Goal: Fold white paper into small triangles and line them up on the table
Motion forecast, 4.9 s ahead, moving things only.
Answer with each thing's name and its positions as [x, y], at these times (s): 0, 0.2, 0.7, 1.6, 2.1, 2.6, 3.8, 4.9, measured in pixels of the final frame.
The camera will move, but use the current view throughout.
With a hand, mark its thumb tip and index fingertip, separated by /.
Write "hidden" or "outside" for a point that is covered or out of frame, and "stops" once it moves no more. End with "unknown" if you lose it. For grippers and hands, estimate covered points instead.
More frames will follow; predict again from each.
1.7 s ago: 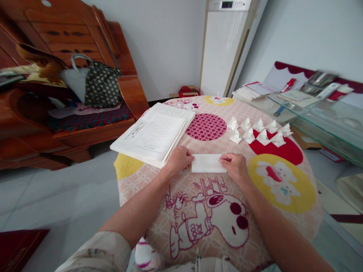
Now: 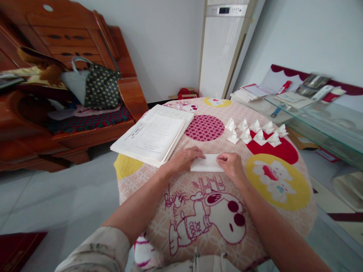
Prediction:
left hand: [198, 159]/[205, 160] [202, 161]/[206, 162] [204, 166]/[202, 163] [202, 172]/[209, 163] [202, 172]/[209, 164] [202, 172]/[208, 161] [190, 173]/[206, 163] [196, 155]/[201, 157]
right hand: [219, 160]/[215, 160] [218, 160]/[215, 160] [218, 160]/[216, 159] [212, 164]/[208, 166] [211, 174]/[208, 175] [226, 170]/[226, 171] [205, 172]/[205, 167] [204, 175]/[203, 175]

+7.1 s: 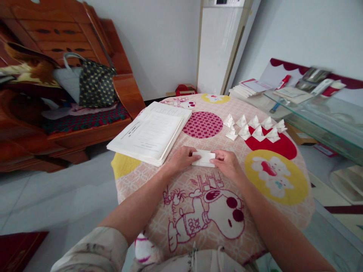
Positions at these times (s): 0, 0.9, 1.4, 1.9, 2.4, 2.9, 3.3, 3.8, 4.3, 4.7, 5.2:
left hand: [199, 157]/[196, 161] [196, 159]/[198, 145] stops

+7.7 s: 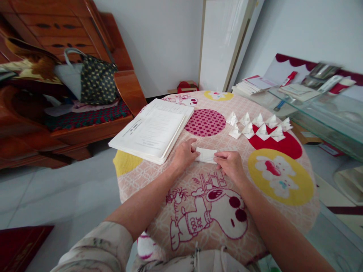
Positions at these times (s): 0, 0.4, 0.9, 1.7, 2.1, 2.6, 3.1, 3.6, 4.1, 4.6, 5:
left hand: [196, 153]/[196, 140] [197, 153]/[196, 141] [196, 153]/[197, 141] [201, 160]/[212, 158] [204, 165]/[215, 164] [202, 165]/[214, 165] [203, 165]/[214, 169] [197, 165]/[205, 172] [199, 164]/[205, 168] [202, 161]/[208, 158] [192, 161]/[205, 160]
right hand: [215, 158]/[213, 154] [215, 158]/[213, 154] [215, 158]/[213, 154] [217, 157]/[213, 158] [218, 156]/[214, 158] [217, 155]/[215, 157] [213, 157]/[209, 157] [210, 161]/[207, 162] [219, 162]/[219, 164] [212, 161]/[212, 163] [213, 162]/[214, 162]

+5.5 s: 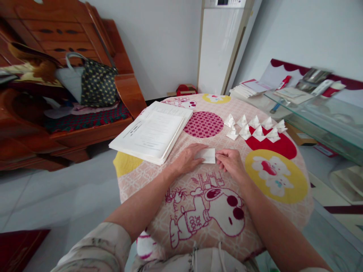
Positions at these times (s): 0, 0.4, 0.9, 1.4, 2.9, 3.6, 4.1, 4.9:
folded white paper: [205, 156] [207, 159] [212, 154] [214, 157] stops
left hand: [202, 159]/[209, 148] [201, 159]/[209, 149] [200, 155]/[204, 160] [197, 164]/[209, 167] [200, 167]/[206, 170] [205, 158]/[204, 159] stops
right hand: [217, 156]/[214, 157] [213, 157]/[209, 157] [219, 150]/[218, 154] [219, 154]/[220, 158] [215, 168]/[208, 170] [216, 173]/[211, 178] [216, 168]/[210, 171] [216, 170]/[209, 172]

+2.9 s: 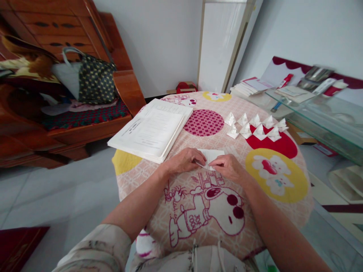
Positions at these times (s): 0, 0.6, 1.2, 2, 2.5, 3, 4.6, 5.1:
left hand: [200, 166]/[206, 168] [205, 157]/[204, 158] stops
right hand: [215, 167]/[208, 168] [216, 172]/[211, 177] [216, 166]/[210, 169] [216, 169]/[209, 171] [216, 172]/[209, 176] [216, 171]/[211, 176] [219, 170]/[212, 175] [210, 170]/[209, 173]

